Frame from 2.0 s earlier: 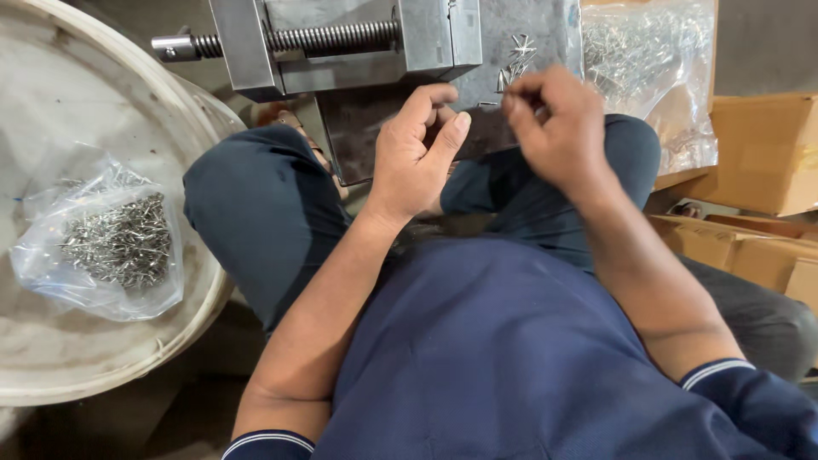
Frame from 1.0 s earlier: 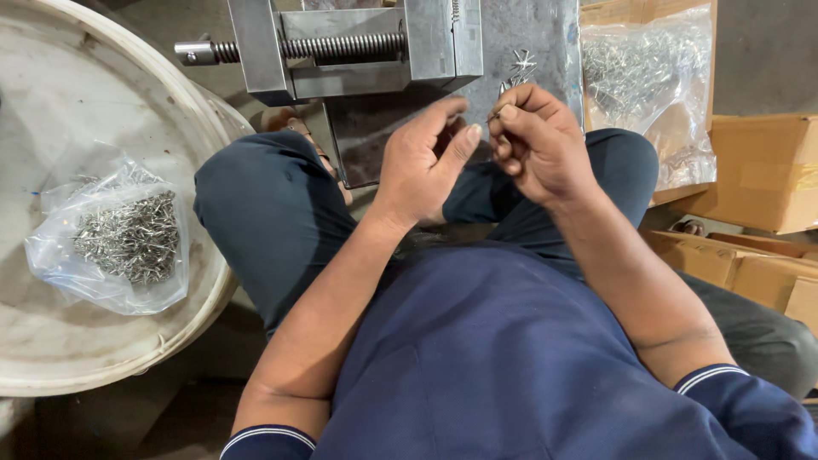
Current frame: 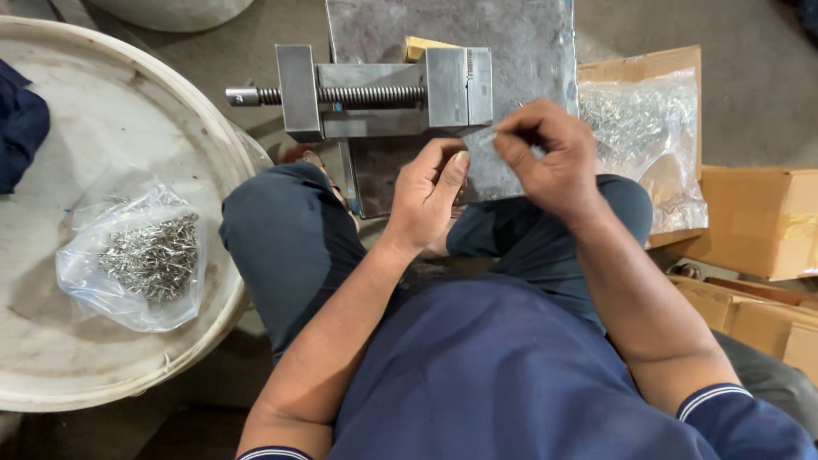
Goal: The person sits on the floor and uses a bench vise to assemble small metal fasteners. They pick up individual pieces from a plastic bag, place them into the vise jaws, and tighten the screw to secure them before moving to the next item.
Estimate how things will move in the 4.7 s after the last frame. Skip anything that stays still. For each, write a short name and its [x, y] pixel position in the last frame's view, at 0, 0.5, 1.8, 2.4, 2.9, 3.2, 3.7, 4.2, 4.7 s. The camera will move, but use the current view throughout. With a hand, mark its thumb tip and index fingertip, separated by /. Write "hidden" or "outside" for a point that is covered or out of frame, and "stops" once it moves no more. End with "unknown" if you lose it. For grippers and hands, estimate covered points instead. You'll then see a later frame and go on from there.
small silver metal pin: [488, 137] [478, 75] hidden hidden hidden hidden hidden hidden hidden
small silver metal pin: hidden hidden [501, 155] [493, 166] [492, 164] [482, 174] [478, 151] [476, 93] [474, 97]
left hand: [468, 160]/[469, 158] [481, 167]/[472, 151] [472, 176]/[461, 158] [472, 176]/[463, 157] [471, 178]/[466, 155] [477, 178]/[475, 169] [470, 173]/[474, 172] [480, 177]/[472, 162] [485, 182]/[476, 164]
right hand: [496, 136]/[500, 129] [492, 74]/[493, 69] [506, 160]/[508, 150] [499, 169]/[501, 160] [499, 161]/[499, 157] [497, 167]/[493, 173] [486, 154]/[490, 150] [488, 93]/[494, 90] [485, 96]/[488, 92]

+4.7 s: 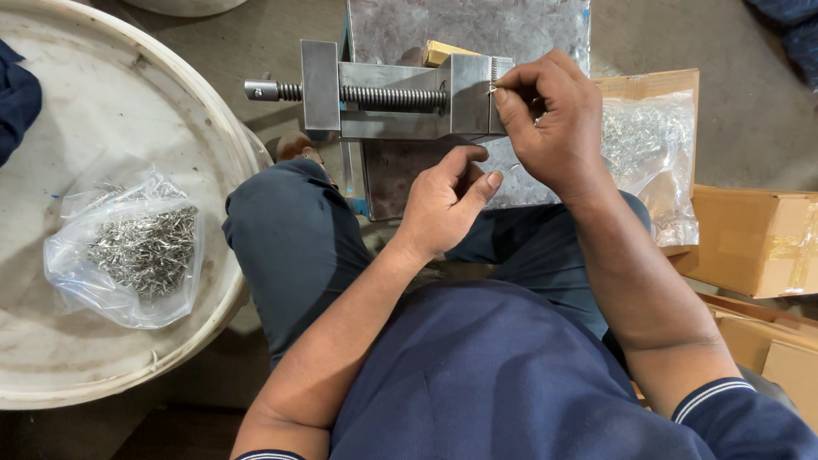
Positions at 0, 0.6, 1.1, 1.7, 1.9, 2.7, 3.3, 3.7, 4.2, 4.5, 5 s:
small silver metal pin: [515, 165] [515, 165] [515, 165] [515, 165] [539, 160] [523, 159] [509, 168] [515, 96] [504, 101] hidden hidden
left hand: [498, 177]/[489, 159] [499, 178]/[489, 159] [497, 178]/[485, 159] [497, 177]/[489, 157] [500, 178]/[491, 159] [499, 176]/[489, 157] [506, 176]/[500, 181] [510, 171]/[501, 166] [506, 172]/[497, 160] [503, 175]/[493, 164] [507, 178]/[499, 166]
right hand: [503, 90]/[507, 87] [501, 90]/[504, 85] [522, 116]/[525, 109] [535, 170]/[540, 163] [537, 168]/[541, 161] [522, 161]/[528, 156] [515, 173]/[518, 166] [530, 100]/[534, 96] [530, 102]/[529, 97] [564, 136]/[567, 129] [533, 163]/[534, 153]

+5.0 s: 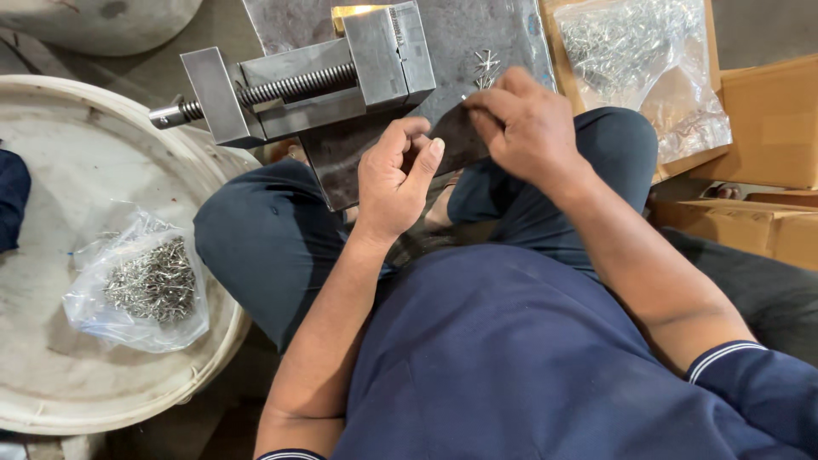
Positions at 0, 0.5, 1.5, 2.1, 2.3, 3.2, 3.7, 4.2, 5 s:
small silver metal pin: [464, 98] [465, 114] [413, 59] hidden hidden hidden hidden hidden hidden
small silver metal pin: hidden hidden hidden hidden hidden hidden [454, 118] [445, 122] [432, 151]
left hand: [439, 141]/[429, 129] [439, 141]/[430, 126] [440, 135]/[434, 126] [434, 137]/[425, 124] [432, 137]/[423, 125] [435, 140]/[424, 126] [429, 138]/[418, 122] [431, 142]/[420, 124] [420, 136]/[425, 151]
right hand: [474, 114]/[471, 102] [477, 130]/[479, 120] [417, 60]/[422, 50] [497, 68]/[499, 54] [475, 106]/[475, 97] [471, 97]/[476, 92] [474, 117]/[472, 107] [457, 120]/[455, 112] [441, 155]/[441, 142]

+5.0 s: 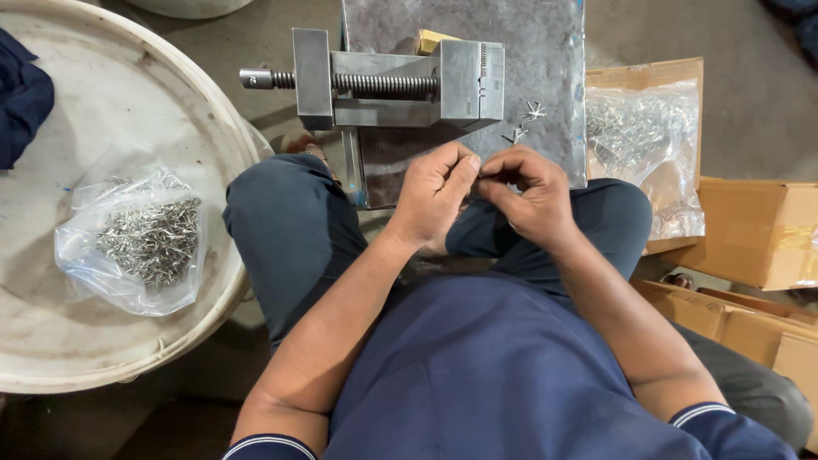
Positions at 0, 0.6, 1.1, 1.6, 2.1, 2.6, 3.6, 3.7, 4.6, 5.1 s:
small silver metal pin: [478, 176] [490, 96] hidden hidden hidden hidden hidden hidden hidden hidden
small silver metal pin: hidden hidden hidden [515, 134] [511, 142] [498, 160] [492, 98] [488, 100] hidden hidden
left hand: [473, 160]/[473, 175] [479, 154]/[478, 158] [477, 159]/[470, 156] [479, 163]/[472, 158] [480, 165]/[473, 159] [488, 166]/[484, 155] [491, 159]/[485, 151] [490, 159]/[484, 151] [483, 165]/[478, 148] [487, 159]/[487, 164]
right hand: [483, 182]/[488, 170] [501, 98]/[507, 91] [541, 104]/[542, 97] [521, 140]/[526, 129] [517, 146]/[521, 142] [515, 155]/[511, 159] [505, 98]/[508, 90] [513, 99]/[514, 87] [513, 153]/[515, 151] [504, 150]/[513, 147]

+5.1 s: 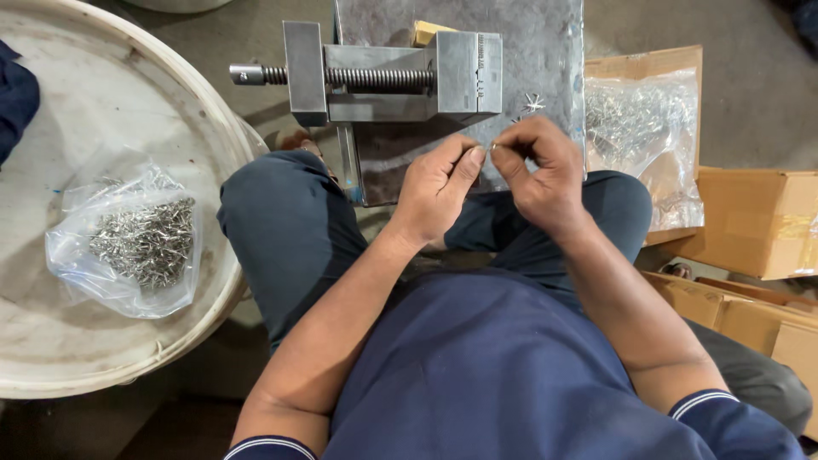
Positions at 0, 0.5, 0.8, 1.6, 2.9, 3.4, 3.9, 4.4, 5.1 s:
small silver metal pin: [491, 148] [487, 85] [486, 87] hidden hidden hidden hidden hidden hidden
small silver metal pin: hidden hidden hidden [518, 131] [495, 111] [486, 90] [485, 94] hidden hidden
right hand: [496, 145]/[505, 141] [498, 86]/[503, 82] [504, 93]/[503, 84] [525, 142]/[531, 132] [504, 110]/[510, 107] [494, 91]/[498, 85] [525, 94]/[525, 84] [532, 129]/[536, 121] [522, 131]/[529, 127]

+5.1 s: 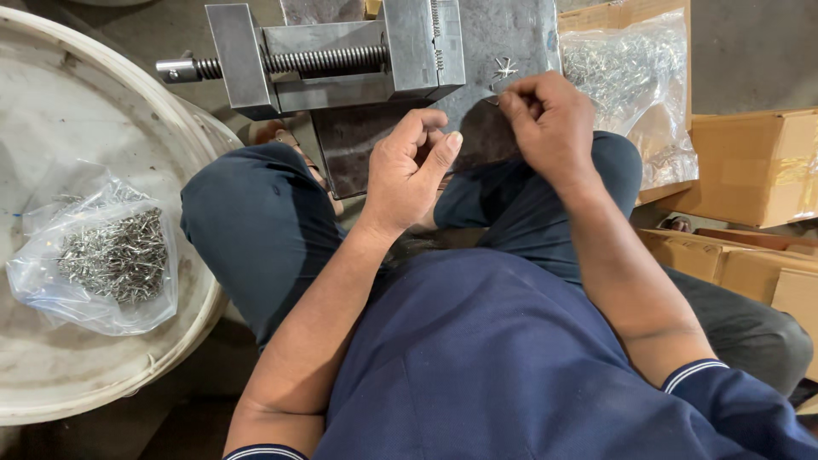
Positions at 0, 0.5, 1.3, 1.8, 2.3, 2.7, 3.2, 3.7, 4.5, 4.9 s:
small silver metal pin: [492, 102] [483, 117] [465, 146] [473, 95] [450, 75] hidden hidden hidden hidden hidden
small silver metal pin: hidden hidden hidden hidden hidden hidden [505, 68] [487, 112] [461, 71] [457, 66]
left hand: [457, 136]/[448, 128] [468, 142]/[458, 113] [466, 143]/[466, 151] [456, 129]/[460, 124] [470, 135]/[461, 121] [463, 136]/[453, 122] [460, 137]/[450, 122] [461, 134]/[455, 112] stops
right hand: [506, 96]/[513, 91] [497, 121]/[502, 123] [492, 126]/[485, 136] [482, 98]/[490, 92] [468, 71]/[473, 64] [527, 49]/[528, 38] [502, 92]/[505, 80] [497, 107]/[495, 112] [472, 71]/[480, 64] [466, 64]/[475, 60]

